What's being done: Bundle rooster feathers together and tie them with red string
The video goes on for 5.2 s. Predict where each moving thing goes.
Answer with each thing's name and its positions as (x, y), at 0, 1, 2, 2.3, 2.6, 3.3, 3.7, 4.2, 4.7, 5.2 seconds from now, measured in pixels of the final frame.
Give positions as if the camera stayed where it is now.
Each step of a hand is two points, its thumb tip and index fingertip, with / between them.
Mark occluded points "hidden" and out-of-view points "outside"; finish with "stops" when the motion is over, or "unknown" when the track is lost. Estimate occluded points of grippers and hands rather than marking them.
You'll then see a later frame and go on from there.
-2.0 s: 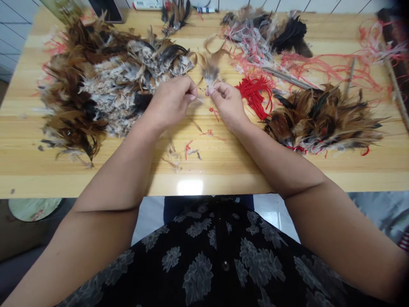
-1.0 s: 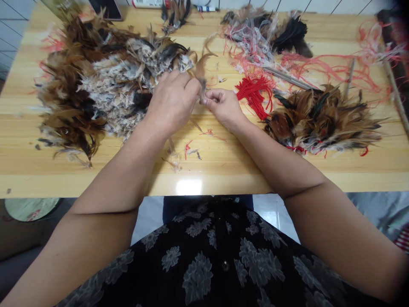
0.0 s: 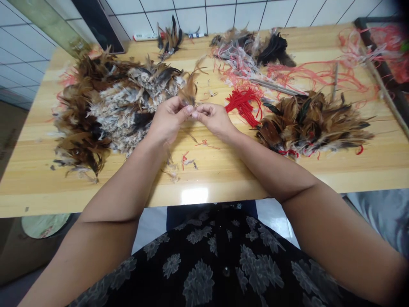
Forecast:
small bunch of brown rooster feathers: (189, 92) (203, 80) (194, 90) (196, 89) (203, 83) (201, 84) (201, 87) (197, 92) (195, 90) (190, 95)
left hand: (196, 107)/(187, 113) (194, 80)/(176, 87) (197, 101)/(186, 102) (180, 93)/(166, 89) (173, 91)/(160, 94) (169, 90)/(154, 94) (184, 100)/(176, 108) (200, 111)/(189, 117) (203, 112)/(187, 115) (202, 109)/(187, 115)
right hand: (177, 112)/(193, 117) (197, 97)/(199, 103) (181, 108)/(197, 116) (185, 104)/(201, 113) (190, 96)/(206, 107) (193, 99)/(204, 107) (188, 97)/(203, 109) (182, 107)/(199, 114) (184, 109)/(200, 115) (182, 117)/(198, 120)

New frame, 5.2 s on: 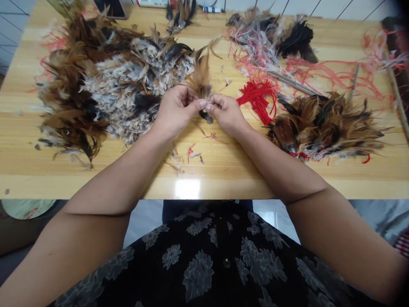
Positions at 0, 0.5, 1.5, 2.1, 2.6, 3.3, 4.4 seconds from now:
small bunch of brown rooster feathers: (202, 81) (207, 76) (213, 73) (214, 72) (209, 76) (206, 78) (200, 82)
black-tipped feather: (206, 115) (206, 115) (206, 114) (201, 107) (197, 87) (193, 91) hidden
left hand: (214, 98)/(196, 103) (208, 93)/(198, 101) (199, 122)/(204, 119) (195, 111)/(193, 113) (207, 90)/(195, 93) (212, 90)/(197, 97) (211, 96)/(194, 103)
right hand: (190, 104)/(206, 110) (194, 98)/(208, 106) (200, 88)/(211, 101) (200, 88)/(212, 102) (195, 93)/(208, 105) (193, 95)/(208, 106) (194, 105)/(204, 111)

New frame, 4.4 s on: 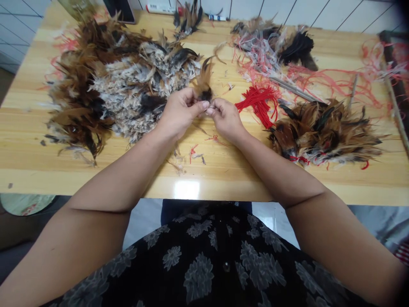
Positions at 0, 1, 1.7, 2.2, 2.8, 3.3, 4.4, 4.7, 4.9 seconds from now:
small bunch of brown rooster feathers: (204, 85) (208, 82) (212, 81) (213, 81) (223, 74) (216, 79) (216, 78) (209, 87) (207, 87)
brown and grey feather with dark tip: hidden hidden (169, 66) (179, 77) (192, 90) stops
left hand: (214, 100)/(197, 106) (181, 81)/(160, 86) (182, 83)/(166, 92) unknown
right hand: (198, 108)/(206, 113) (199, 104)/(210, 111) (203, 102)/(211, 110) (202, 98)/(207, 109) (209, 89)/(211, 103) (203, 94)/(210, 108) (199, 98)/(210, 109) (194, 104)/(207, 114) (192, 108)/(205, 116)

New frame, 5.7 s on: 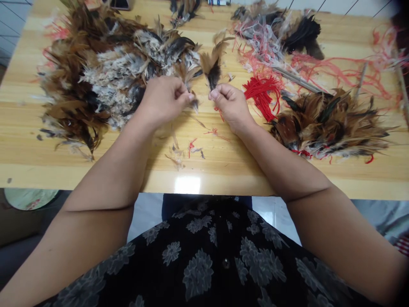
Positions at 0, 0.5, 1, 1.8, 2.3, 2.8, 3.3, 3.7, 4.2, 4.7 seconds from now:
thin tan feather with downy base: hidden hidden hidden hidden (179, 107) (188, 89) (197, 90) (195, 84) (194, 80) (199, 86)
left hand: (200, 95)/(186, 98) (200, 104)/(188, 107) (210, 87)/(195, 87) (189, 73)/(179, 74) (172, 112)/(169, 108) (176, 97)/(175, 92) (201, 88)/(188, 84) (210, 88)/(196, 91) (205, 84)/(192, 88) (213, 91)/(197, 89)
right hand: (199, 84)/(210, 100) (202, 79)/(210, 98) (194, 88)/(209, 101) (196, 87)/(208, 101) (202, 83)/(210, 99) (203, 87)/(209, 99) (196, 89)/(210, 101) (191, 92)/(209, 102) (201, 85)/(210, 99) (197, 91)/(206, 101)

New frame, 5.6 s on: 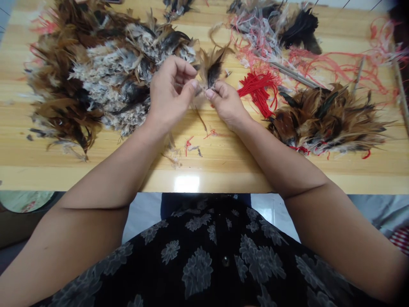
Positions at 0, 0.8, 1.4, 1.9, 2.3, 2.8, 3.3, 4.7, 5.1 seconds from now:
small bunch of brown rooster feathers: (210, 68) (218, 62) (209, 73) (220, 62) (219, 61) (217, 65) (204, 77) (201, 77) (196, 77)
small grey downy feather: hidden (203, 88) (196, 97) (196, 105) (198, 105) (198, 76) hidden hidden hidden
right hand: (191, 85)/(207, 96) (203, 81)/(212, 92) (201, 93)/(207, 99) (205, 81)/(217, 92) (204, 80)/(217, 92) (200, 81)/(212, 94) (192, 99)/(206, 103) (191, 96)/(202, 103) (193, 97)/(199, 103)

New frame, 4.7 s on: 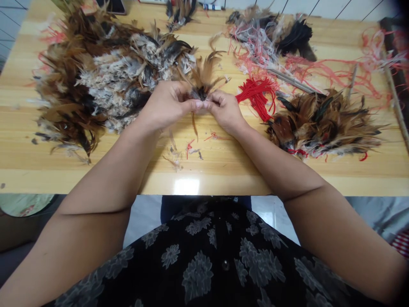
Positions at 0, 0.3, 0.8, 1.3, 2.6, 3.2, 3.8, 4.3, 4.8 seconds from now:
small bunch of brown rooster feathers: (202, 83) (197, 83) (184, 80) (190, 81) (200, 76) (206, 68) (216, 60) (210, 61) (207, 69)
grey-brown feather: hidden hidden hidden hidden hidden hidden (190, 77) (179, 54) (197, 72)
left hand: (212, 105)/(195, 105) (217, 104)/(198, 103) (199, 90)/(185, 92) (208, 94)/(192, 98) (209, 96)/(193, 91) (191, 75)/(179, 78) (186, 90)/(182, 89) (183, 60)/(169, 71) (198, 80)/(183, 81)
right hand: (191, 101)/(203, 107) (193, 102)/(200, 107) (186, 97)/(198, 101) (186, 104)/(200, 107) (183, 94)/(202, 105) (202, 85)/(207, 94) (206, 76)/(212, 87) (201, 75)/(203, 90) (198, 80)/(203, 95)

